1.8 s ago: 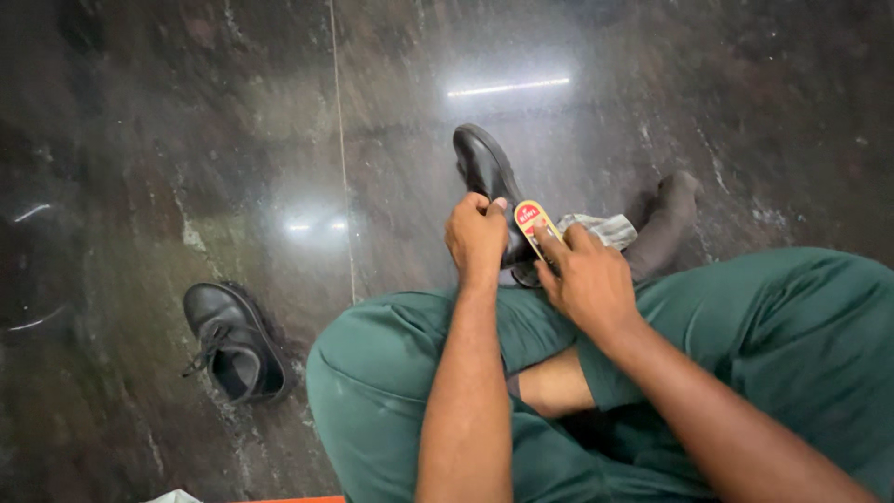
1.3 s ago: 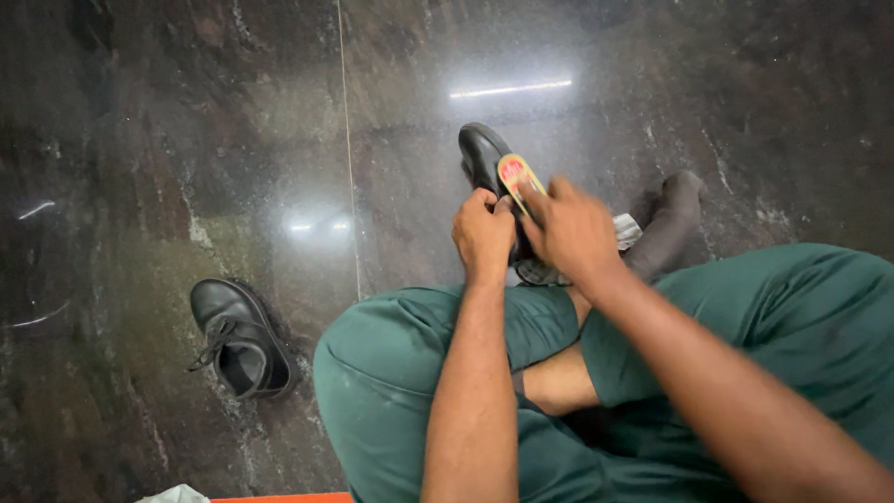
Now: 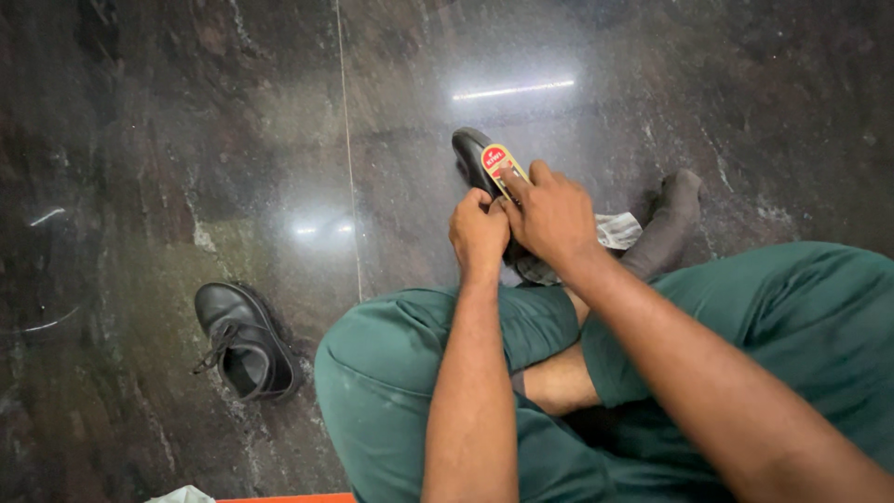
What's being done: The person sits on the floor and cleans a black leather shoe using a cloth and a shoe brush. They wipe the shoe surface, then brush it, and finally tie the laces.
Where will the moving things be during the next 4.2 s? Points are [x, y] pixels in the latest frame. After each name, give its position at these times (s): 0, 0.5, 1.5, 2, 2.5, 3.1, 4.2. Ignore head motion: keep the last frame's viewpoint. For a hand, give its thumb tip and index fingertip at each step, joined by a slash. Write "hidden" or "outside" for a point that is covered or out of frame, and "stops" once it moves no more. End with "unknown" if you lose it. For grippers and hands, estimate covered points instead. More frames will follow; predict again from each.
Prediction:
black leather shoe: [485, 182] [494, 186] [508, 169] [510, 169] [507, 163] [481, 178] [476, 177]
yellow shoe brush: [508, 176] [527, 202] [557, 187] [548, 206] [545, 203] [542, 195] [532, 202]
left hand: [501, 198]/[493, 206] [504, 200]/[494, 207] [533, 224]/[513, 217] [533, 220]/[525, 210] [523, 211]/[514, 208] [512, 197]/[504, 204] [512, 192]/[508, 195]
right hand: [504, 204]/[506, 173] [522, 234]/[523, 198] [554, 216]/[560, 177] [548, 217]/[555, 192] [543, 219]/[553, 189] [537, 217]/[549, 178] [530, 223]/[551, 187]

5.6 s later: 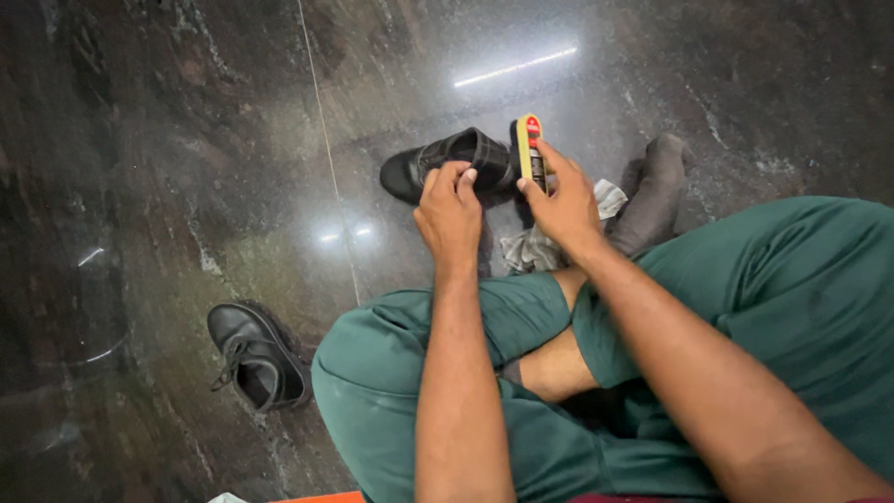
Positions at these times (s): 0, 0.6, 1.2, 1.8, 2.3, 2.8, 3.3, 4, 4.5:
black leather shoe: [447, 162] [447, 161] [459, 197] [478, 215] [456, 223] [447, 188] [447, 193] [458, 183] [495, 167]
yellow shoe brush: [529, 156] [504, 154] [526, 158] [519, 172] [522, 177] [578, 119] stops
grey checked cloth: [548, 243] [548, 243] [548, 243] [548, 243] [548, 243] [548, 243] [517, 235] [594, 94] [609, 81]
left hand: [469, 171]/[464, 168] [465, 165]/[461, 163] [491, 169]/[487, 169] [472, 173]/[467, 172] [483, 177]/[478, 169] [496, 192]/[502, 184] [481, 221]/[494, 209] [457, 199]/[445, 166] [479, 188]/[468, 176]
right hand: [518, 183]/[535, 136] [509, 185]/[522, 132] [519, 185]/[539, 138] [506, 198]/[521, 152] [523, 197]/[531, 160] [588, 131]/[599, 120] [543, 237]/[545, 210] [622, 79]/[629, 49] [512, 168]/[514, 142]

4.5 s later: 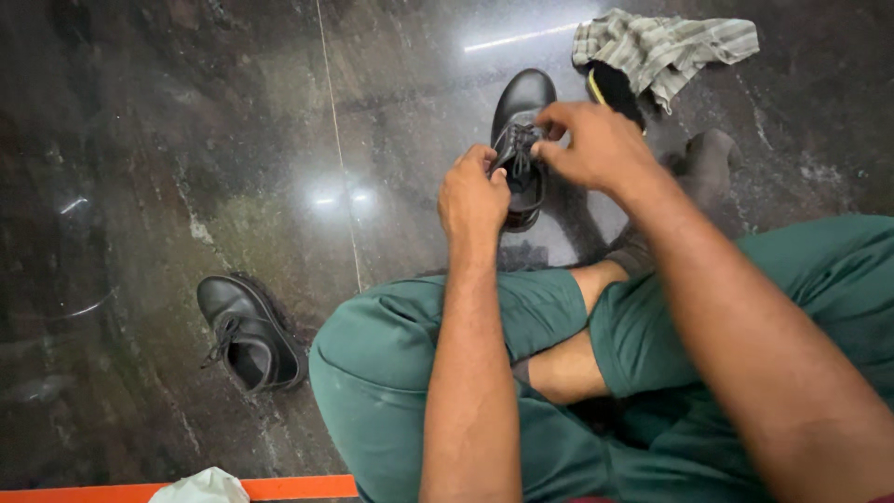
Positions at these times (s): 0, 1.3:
black leather shoe: [521, 148] [484, 192]
left hand: [501, 170]/[490, 156] [453, 195]/[458, 181]
right hand: [540, 151]/[544, 121] [507, 188]/[496, 172]

